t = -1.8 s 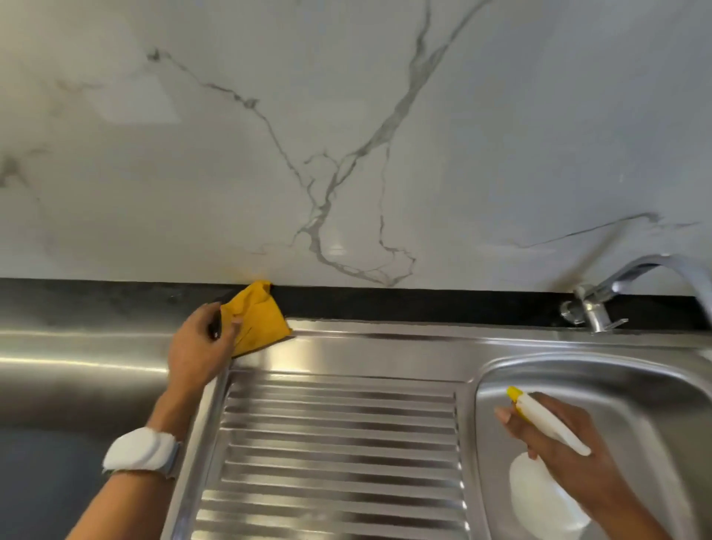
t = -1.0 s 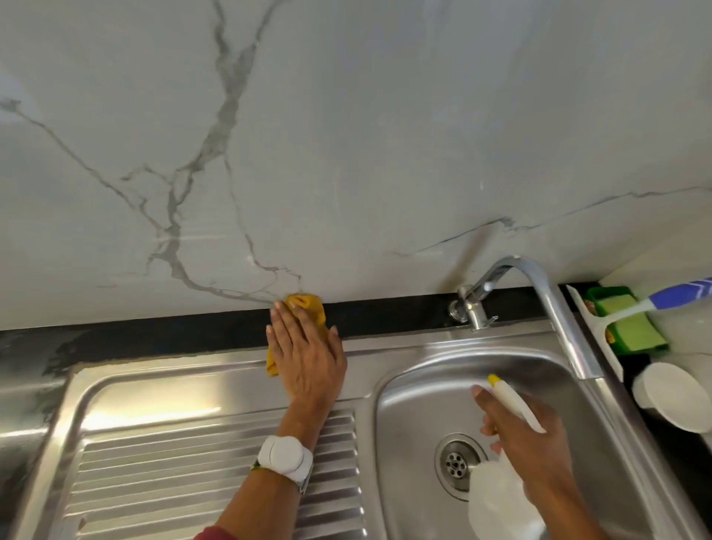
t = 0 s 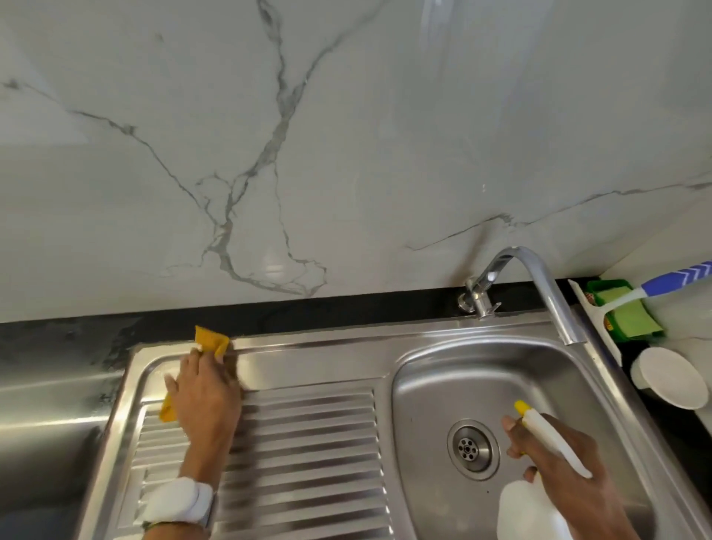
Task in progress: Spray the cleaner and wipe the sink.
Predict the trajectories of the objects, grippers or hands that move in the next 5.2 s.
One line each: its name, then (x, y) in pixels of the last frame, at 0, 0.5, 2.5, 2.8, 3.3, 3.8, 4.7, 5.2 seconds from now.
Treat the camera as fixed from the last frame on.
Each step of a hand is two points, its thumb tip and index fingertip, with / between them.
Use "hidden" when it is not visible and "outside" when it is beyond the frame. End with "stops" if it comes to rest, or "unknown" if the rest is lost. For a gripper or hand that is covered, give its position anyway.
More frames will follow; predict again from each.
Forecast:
yellow cleaning cloth: (204, 354) (482, 392) hidden hidden hidden (550, 268) (539, 323) (589, 410)
white spray bottle with yellow nozzle: (536, 490) (642, 450) hidden hidden hidden (710, 416) outside outside
left hand: (209, 373)/(205, 368) (449, 387)/(461, 396) unknown
right hand: (504, 426)/(507, 434) (627, 395)/(649, 434) unknown

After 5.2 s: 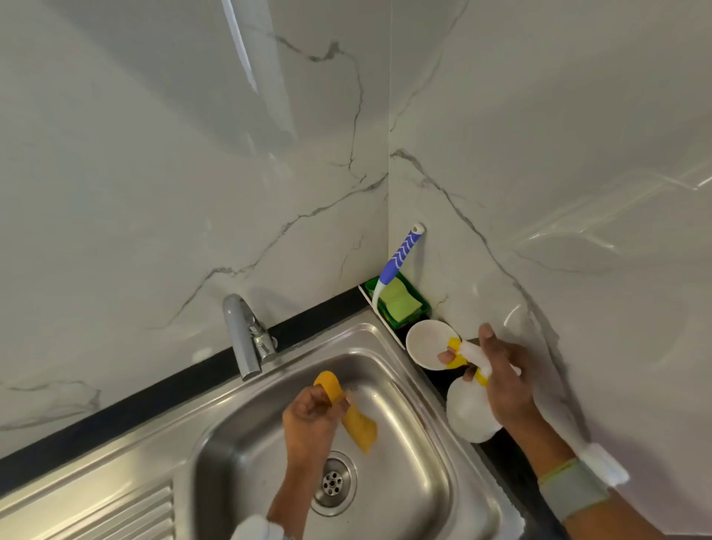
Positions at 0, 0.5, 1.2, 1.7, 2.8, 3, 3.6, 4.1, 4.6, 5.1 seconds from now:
yellow cleaning cloth: (349, 414) (352, 498) (337, 465) (328, 489) (292, 423) (293, 421) hidden hidden (288, 434) hidden
white spray bottle with yellow nozzle: (473, 395) (466, 382) (474, 386) stops
left hand: (350, 403)/(338, 405) (352, 463)/(344, 450) (353, 461)/(348, 461) (321, 485)/(293, 450) (257, 369)/(247, 363) (268, 414)/(275, 412) (306, 384)/(316, 392) (294, 408)/(298, 404) (273, 413)/(278, 404) (261, 408)/(266, 400)
right hand: (483, 328)/(453, 354) (483, 319)/(448, 355) (494, 431)/(493, 429) (360, 414)/(290, 454) (298, 372)/(267, 395) (278, 400)/(275, 410) (311, 408)/(286, 382) (316, 384)/(291, 402) (275, 407)/(270, 409) (302, 397)/(283, 405)

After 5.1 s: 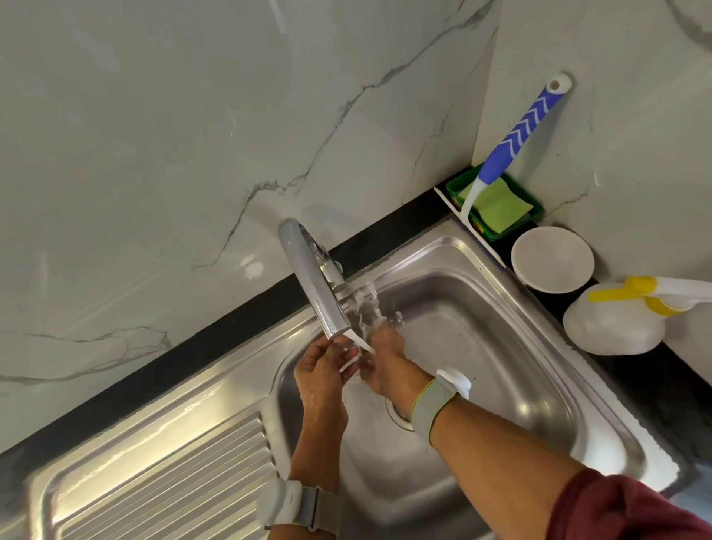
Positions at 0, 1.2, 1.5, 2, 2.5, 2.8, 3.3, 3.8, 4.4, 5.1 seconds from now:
yellow cleaning cloth: hidden (380, 361) (398, 390) (389, 383) (412, 369) (418, 375) (430, 388) (443, 401) (438, 446) (382, 432)
left hand: (340, 344)/(345, 336) (338, 288)/(325, 285) (332, 369)/(328, 362) (386, 411)/(381, 398) (357, 405)/(343, 403) (324, 427)/(309, 415) (328, 429)/(296, 401) (406, 421)/(400, 406) (376, 408)/(401, 409) (284, 417)/(337, 428)
right hand: (378, 325)/(359, 334) (367, 319)/(367, 342) (349, 372)/(374, 363) (383, 347)/(375, 364) (409, 384)/(396, 390) (375, 354)/(413, 384) (387, 379)/(410, 407) (439, 452)/(426, 374) (469, 411)/(438, 397) (414, 337)/(391, 308)

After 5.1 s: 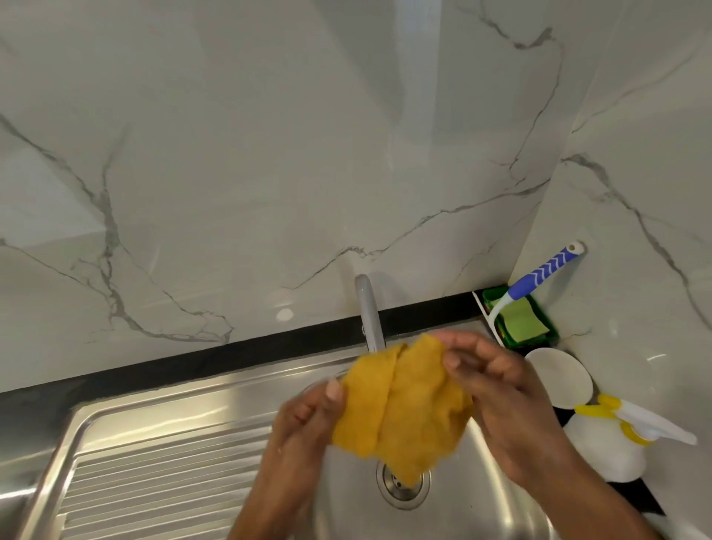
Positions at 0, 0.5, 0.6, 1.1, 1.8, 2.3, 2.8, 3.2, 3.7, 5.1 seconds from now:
yellow cleaning cloth: (402, 409) (337, 312) (341, 297) (346, 327) (382, 325) (393, 335) (339, 384) (347, 318) (378, 424) (366, 351)
left hand: (347, 377)/(368, 408) (330, 332)/(315, 323) (325, 333)/(311, 323) (327, 330)/(322, 324) (371, 364)/(362, 348) (356, 425)/(362, 410) (330, 384)/(332, 384) (371, 334)/(378, 327) (381, 442)/(382, 445) (275, 421)/(259, 395)
right hand: (439, 350)/(428, 336) (352, 286)/(347, 295) (357, 274)/(350, 283) (366, 287)/(349, 317) (375, 327)/(376, 336) (382, 373)/(376, 361) (334, 418)/(315, 393) (404, 415)/(391, 399) (368, 448)/(372, 421) (326, 377)/(346, 363)

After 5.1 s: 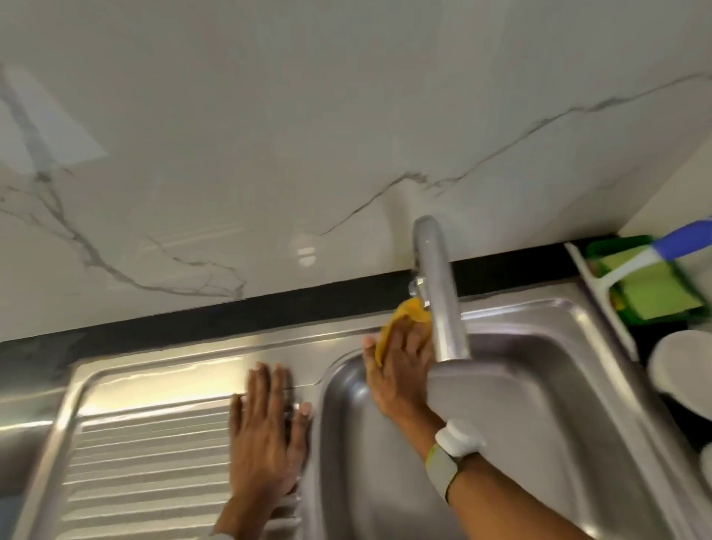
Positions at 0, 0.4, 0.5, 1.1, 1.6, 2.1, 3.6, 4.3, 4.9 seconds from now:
yellow cleaning cloth: (405, 321) (366, 516) outside (525, 396) outside (396, 418) hidden (437, 462) (408, 434)

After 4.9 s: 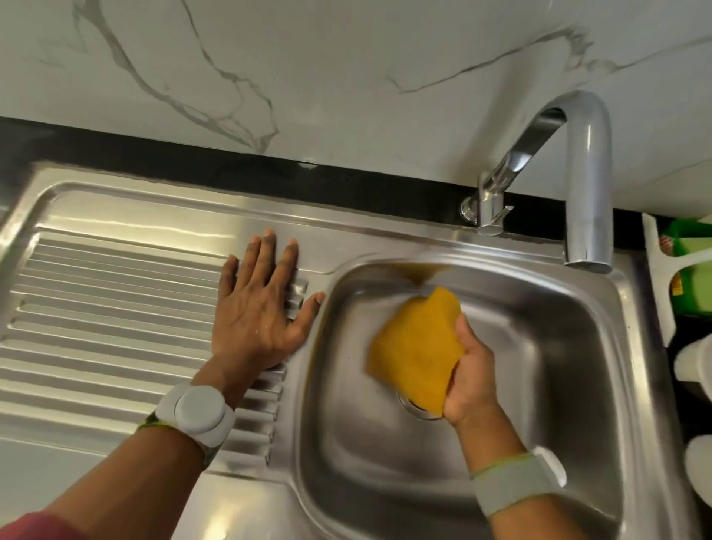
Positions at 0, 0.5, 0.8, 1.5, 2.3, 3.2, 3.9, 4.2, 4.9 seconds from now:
yellow cleaning cloth: (417, 351) (323, 422) (467, 528) (529, 449) (529, 364) (355, 323) (457, 501) (468, 371) (520, 399)
right hand: (448, 315)/(416, 312) (259, 455)/(289, 425) (457, 527)/(451, 530) (524, 485)/(527, 436) (532, 370)/(519, 376) (353, 363)/(355, 326) (503, 516)/(486, 528) (504, 393)/(471, 377) (448, 411)/(500, 392)

